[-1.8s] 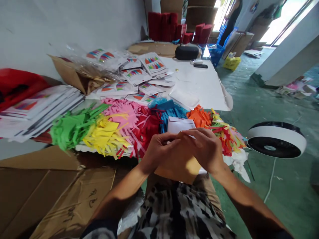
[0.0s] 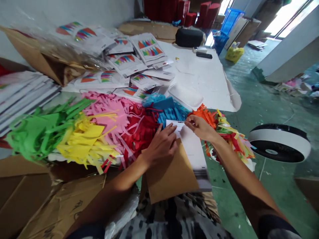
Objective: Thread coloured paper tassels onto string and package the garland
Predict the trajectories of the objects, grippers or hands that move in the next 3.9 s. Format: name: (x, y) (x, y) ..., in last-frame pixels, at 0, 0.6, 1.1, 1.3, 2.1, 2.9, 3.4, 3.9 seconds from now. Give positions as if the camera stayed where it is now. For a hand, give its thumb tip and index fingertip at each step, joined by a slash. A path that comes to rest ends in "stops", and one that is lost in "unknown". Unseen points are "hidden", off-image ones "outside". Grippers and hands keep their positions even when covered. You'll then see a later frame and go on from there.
tan sticker backing sheet: (170, 174) (171, 169) (171, 170) (171, 172) (106, 138) (122, 136) stops
white printed garland box: (192, 149) (191, 151) (192, 151) (192, 154) (189, 171) (218, 180) (182, 172) (193, 152)
left hand: (175, 143)/(178, 142) (174, 140)/(178, 139) (174, 141)/(177, 139) (174, 140)/(177, 141) (150, 146)/(154, 124) (203, 163)/(194, 148) (186, 152)/(181, 141) (205, 142)/(204, 137)
right hand: (183, 122)/(187, 125) (183, 125)/(183, 127) (183, 124)/(184, 116) (187, 129)/(179, 127) (206, 165)/(195, 153) (236, 163)/(217, 155) (247, 161)/(237, 156) (240, 135)/(228, 127)

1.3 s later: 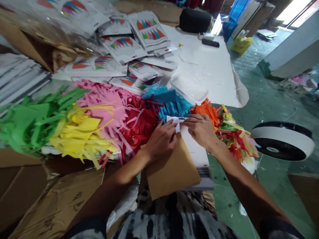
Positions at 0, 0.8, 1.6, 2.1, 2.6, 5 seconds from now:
tan sticker backing sheet: (172, 170) (104, 126) (117, 124) stops
white printed garland box: (195, 151) (192, 170) (228, 185) (187, 174) (196, 150) (206, 151)
left hand: (175, 136)/(179, 137) (151, 143)/(155, 119) (212, 166)/(200, 147) (191, 151)/(186, 138) (209, 139)/(208, 134) (194, 148)/(198, 143)
right hand: (190, 125)/(181, 122) (210, 164)/(198, 151) (246, 165)/(224, 155) (255, 162)/(243, 156) (245, 133)/(233, 124) (205, 177)/(197, 169)

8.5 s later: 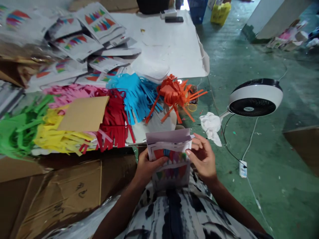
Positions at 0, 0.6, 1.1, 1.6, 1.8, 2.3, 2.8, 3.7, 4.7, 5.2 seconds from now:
white printed garland box: (170, 159) (173, 161) (175, 161) (177, 164) (178, 166) (179, 167) (178, 168) (180, 167) (177, 165) (176, 167)
left hand: (167, 158)/(162, 152) (170, 159)/(161, 146) (158, 149)/(155, 143) (162, 138)/(160, 133) (163, 139)/(164, 139) (165, 144)/(165, 142) (162, 147)/(165, 148) (186, 145)/(189, 143) (180, 148)/(184, 140) (186, 147)/(188, 142)
right hand: (186, 152)/(191, 137) (190, 150)/(193, 139) (196, 149)/(195, 141) (200, 142)/(203, 139) (201, 140)/(201, 143) (199, 144)/(198, 144) (200, 148)/(197, 147) (196, 153)/(194, 140) (195, 148)/(192, 140) (193, 150)/(190, 141)

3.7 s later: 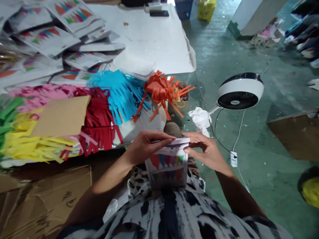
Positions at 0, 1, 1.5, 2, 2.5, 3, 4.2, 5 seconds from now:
white printed garland box: (168, 163) (166, 161) (165, 164) (164, 164) (164, 165) (163, 164) (165, 162) (161, 163)
left hand: (174, 141)/(177, 139) (169, 145)/(172, 136) (174, 143)/(177, 138) (173, 142)/(177, 139) (179, 142)/(186, 137) (177, 141)/(184, 137) (168, 147)/(180, 135) (173, 142)/(177, 138)
right hand: (185, 148)/(183, 136) (183, 143)/(181, 136) (181, 145)/(179, 137) (181, 143)/(178, 135) (181, 144)/(182, 127) (178, 143)/(180, 127) (179, 143)/(180, 135) (178, 147)/(178, 133)

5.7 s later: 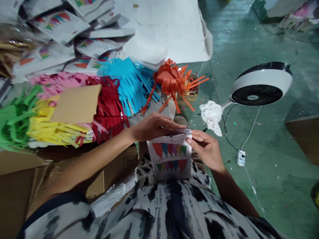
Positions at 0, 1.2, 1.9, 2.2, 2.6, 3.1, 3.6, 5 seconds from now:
white printed garland box: (171, 157) (178, 155) (179, 159) (175, 159) (174, 152) (164, 155) (159, 159) (163, 138)
left hand: (177, 133)/(188, 129) (173, 140)/(177, 130) (177, 150)/(178, 138) (168, 150)/(173, 143) (164, 157)/(169, 149) (162, 154)/(165, 136) (161, 151)/(164, 137) (153, 137)/(155, 130)
right hand: (187, 140)/(185, 133) (199, 142)/(201, 134) (197, 148)/(197, 142) (190, 150)/(188, 146) (179, 156)/(171, 151) (176, 143)/(171, 137) (174, 145)/(167, 141) (176, 132)/(171, 128)

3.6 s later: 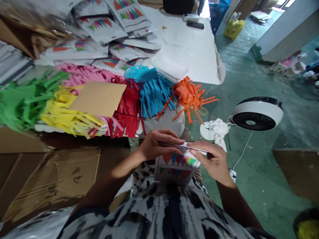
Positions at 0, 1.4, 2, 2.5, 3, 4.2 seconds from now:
tan sticker backing sheet: (99, 98) (99, 98) (99, 98) (99, 98) (99, 98) (116, 113)
white printed garland box: (177, 163) (190, 143) (186, 145) (190, 144) (179, 124) (172, 120)
left hand: (182, 155)/(186, 142) (182, 141)/(188, 135) (174, 150)/(178, 134) (179, 147)/(181, 125) (123, 107)/(122, 98) (73, 83)/(82, 75)
right hand: (191, 151)/(187, 147) (198, 140)/(199, 135) (193, 150)/(198, 137) (194, 147)/(193, 137) (186, 95)/(187, 92) (120, 96)/(113, 94)

